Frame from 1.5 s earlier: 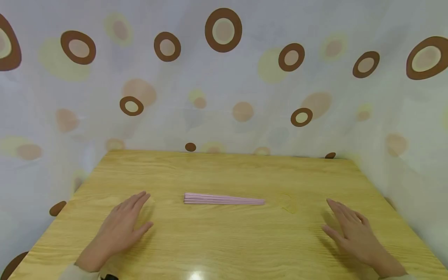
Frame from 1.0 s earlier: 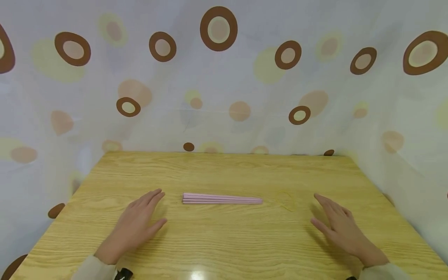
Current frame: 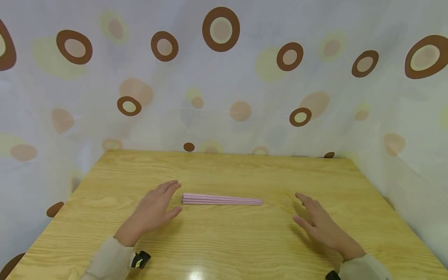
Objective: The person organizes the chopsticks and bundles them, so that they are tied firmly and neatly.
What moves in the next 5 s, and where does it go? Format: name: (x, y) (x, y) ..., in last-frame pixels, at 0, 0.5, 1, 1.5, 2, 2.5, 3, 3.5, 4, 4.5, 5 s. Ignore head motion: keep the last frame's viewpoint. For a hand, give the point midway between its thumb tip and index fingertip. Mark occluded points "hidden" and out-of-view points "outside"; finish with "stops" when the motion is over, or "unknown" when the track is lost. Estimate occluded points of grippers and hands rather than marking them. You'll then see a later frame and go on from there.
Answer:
left hand: (188, 193) (192, 195) (193, 197) (196, 196) (202, 193) (203, 190) (207, 194) (206, 197) (204, 198) stops
right hand: (297, 202) (292, 201) (285, 200) (278, 196) (270, 195) (257, 195) (256, 198) stops

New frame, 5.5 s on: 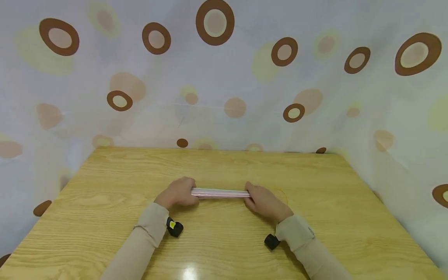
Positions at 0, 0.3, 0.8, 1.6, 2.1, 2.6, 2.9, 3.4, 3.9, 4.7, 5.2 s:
bundle of pink and white chopsticks: (215, 193) (216, 195) (218, 192) (221, 193) stops
left hand: (200, 195) (201, 196) (206, 198) (213, 202) (215, 202) (216, 204) (218, 202) stops
right hand: (249, 194) (247, 196) (249, 186) (252, 178) (261, 174) (257, 171) (260, 168) (272, 166) (281, 173) (279, 184) (280, 185)

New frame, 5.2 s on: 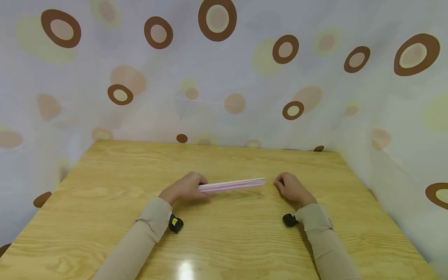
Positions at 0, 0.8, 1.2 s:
yellow rubber band: (279, 191) (278, 175) (274, 172)
right hand: (278, 182) (280, 165) (276, 169)

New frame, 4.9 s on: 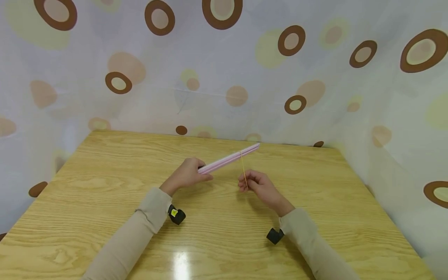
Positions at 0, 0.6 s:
right hand: (245, 178) (243, 166)

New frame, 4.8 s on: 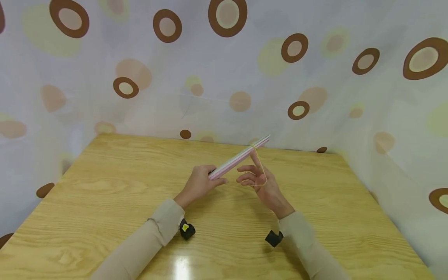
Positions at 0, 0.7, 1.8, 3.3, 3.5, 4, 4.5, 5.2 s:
bundle of pink and white chopsticks: (232, 163) (238, 170) (239, 178) (233, 173) (233, 174) (234, 177) (233, 173) (234, 177)
yellow rubber band: (260, 166) (265, 166) (277, 175) (262, 170) (262, 170) (260, 175) (259, 171) (256, 175)
left hand: (228, 179) (231, 182) (226, 183) (223, 180) (222, 181) (224, 185) (222, 182) (222, 186)
right hand: (257, 163) (263, 158) (268, 175) (269, 167) (268, 169) (261, 173) (268, 170) (262, 174)

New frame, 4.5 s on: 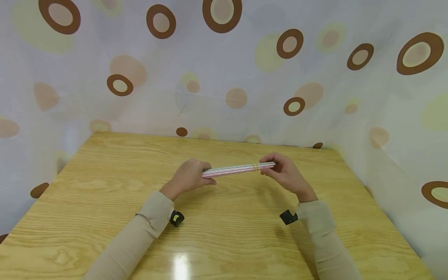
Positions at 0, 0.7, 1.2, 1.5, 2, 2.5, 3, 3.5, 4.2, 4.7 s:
bundle of pink and white chopsticks: (230, 170) (230, 174) (231, 177) (230, 178) (231, 179) (231, 184) stops
yellow rubber band: (255, 167) (253, 172) (254, 176) (251, 178) (251, 178) (247, 184) (246, 182) (245, 185) (240, 184) (239, 186)
left hand: (219, 179) (218, 183) (220, 186) (222, 187) (221, 186) (223, 189) stops
right hand: (264, 166) (258, 171) (257, 175) (254, 176) (255, 177) (243, 184) (251, 183) (248, 185) (247, 185) (243, 187)

